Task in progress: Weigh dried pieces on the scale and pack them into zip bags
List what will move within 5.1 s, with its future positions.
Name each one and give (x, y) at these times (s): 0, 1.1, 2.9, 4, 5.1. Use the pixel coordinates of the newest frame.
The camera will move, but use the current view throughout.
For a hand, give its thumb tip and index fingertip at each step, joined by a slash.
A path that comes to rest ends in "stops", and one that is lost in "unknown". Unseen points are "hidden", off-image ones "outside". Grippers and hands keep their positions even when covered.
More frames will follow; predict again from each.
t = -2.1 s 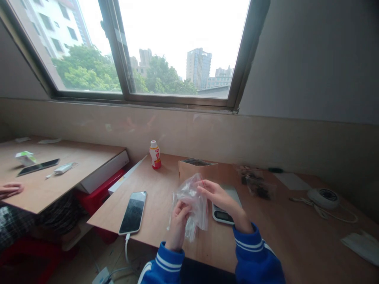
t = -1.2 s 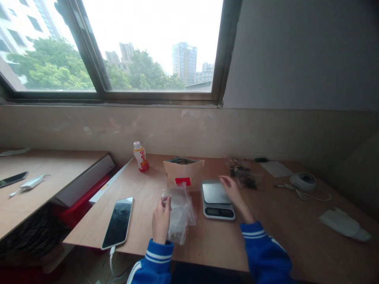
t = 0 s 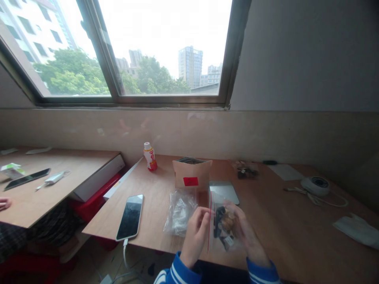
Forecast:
clear zip bag with red seal: (224, 224) (198, 206) (191, 191) (189, 192) (187, 188)
left hand: (208, 215)/(214, 216) (207, 211)/(209, 216) (189, 195)/(191, 187) (183, 197)/(184, 192) (186, 193)/(183, 181)
right hand: (225, 203)/(224, 208) (208, 210)/(208, 215) (197, 202)/(189, 185) (196, 151)/(199, 148) (189, 190)/(184, 180)

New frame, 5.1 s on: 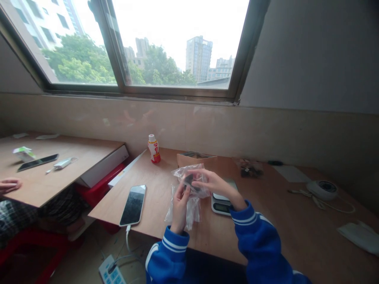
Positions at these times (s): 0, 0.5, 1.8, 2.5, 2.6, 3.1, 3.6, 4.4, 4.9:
clear zip bag with red seal: (191, 181) (185, 184) (186, 176) (182, 182) (181, 187) (181, 196) (185, 197) (186, 202) (181, 202)
dark-capped dried mushroom: hidden hidden (193, 182) (199, 154) (198, 147) hidden hidden hidden hidden
left hand: (189, 186)/(186, 174) (184, 187)/(182, 177) (186, 187)/(182, 174) (185, 190)/(181, 182) (182, 195)/(179, 190) (180, 200)/(173, 195) (177, 204)/(174, 196) (191, 208)/(191, 196) (193, 201)/(194, 194)
right hand: (193, 183)/(188, 173) (191, 181)/(189, 176) (197, 170)/(192, 173) (200, 159)/(197, 151) (199, 153)/(197, 146) (200, 160)/(196, 153) (197, 174)/(197, 178) (227, 182)/(224, 181) (242, 175)/(243, 173)

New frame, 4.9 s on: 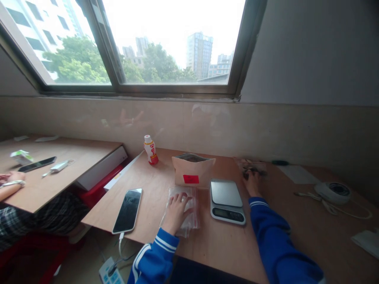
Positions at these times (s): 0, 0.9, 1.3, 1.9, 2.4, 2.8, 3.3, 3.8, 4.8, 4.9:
clear zip bag of mixed dried pieces: (253, 170) (208, 253) (205, 244) (191, 223) (204, 224) (201, 215) (172, 218) (173, 205) (169, 197) (170, 198)
left hand: (191, 206)/(192, 198) (197, 208)/(197, 219) (202, 212)/(201, 220) (199, 216)/(203, 222) (197, 214)/(198, 225) (179, 210)/(191, 217) (179, 207)/(173, 191) (177, 201)/(181, 191) (170, 195)/(172, 183) (171, 195)/(172, 183)
right hand: (244, 176)/(245, 174) (226, 248)/(221, 254) (219, 221)/(216, 220) (202, 216)/(201, 220) (226, 202)/(227, 205) (227, 182)/(227, 187) (196, 188)/(198, 189) unknown

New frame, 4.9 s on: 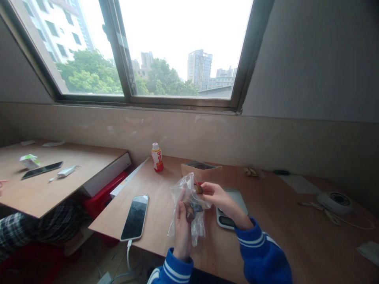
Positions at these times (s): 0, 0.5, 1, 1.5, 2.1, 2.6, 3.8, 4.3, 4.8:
clear zip bag of mixed dried pieces: (189, 200) (190, 198) (188, 199) (190, 194) (189, 195) (188, 196) (190, 195) (191, 193) (188, 191)
brown dried mushroom: (198, 189) (204, 182) (197, 166) hidden hidden hidden hidden hidden hidden
long dark dried piece: hidden hidden (194, 208) (198, 199) (198, 195) (200, 164) hidden hidden hidden
left hand: (182, 201)/(181, 190) (180, 200)/(177, 190) (176, 201)/(173, 191) (182, 202)/(179, 187) (186, 202)/(182, 187) (180, 202)/(181, 191) (189, 205)/(186, 189) (188, 202)/(188, 192) (188, 202)/(186, 188)
right hand: (196, 196)/(198, 193) (204, 181)/(206, 179) (203, 163)/(202, 165) (198, 189)/(195, 190) (194, 191)/(195, 184) (196, 163)/(197, 160) (194, 193)/(189, 190) (202, 175)/(201, 174) (205, 173)/(200, 173)

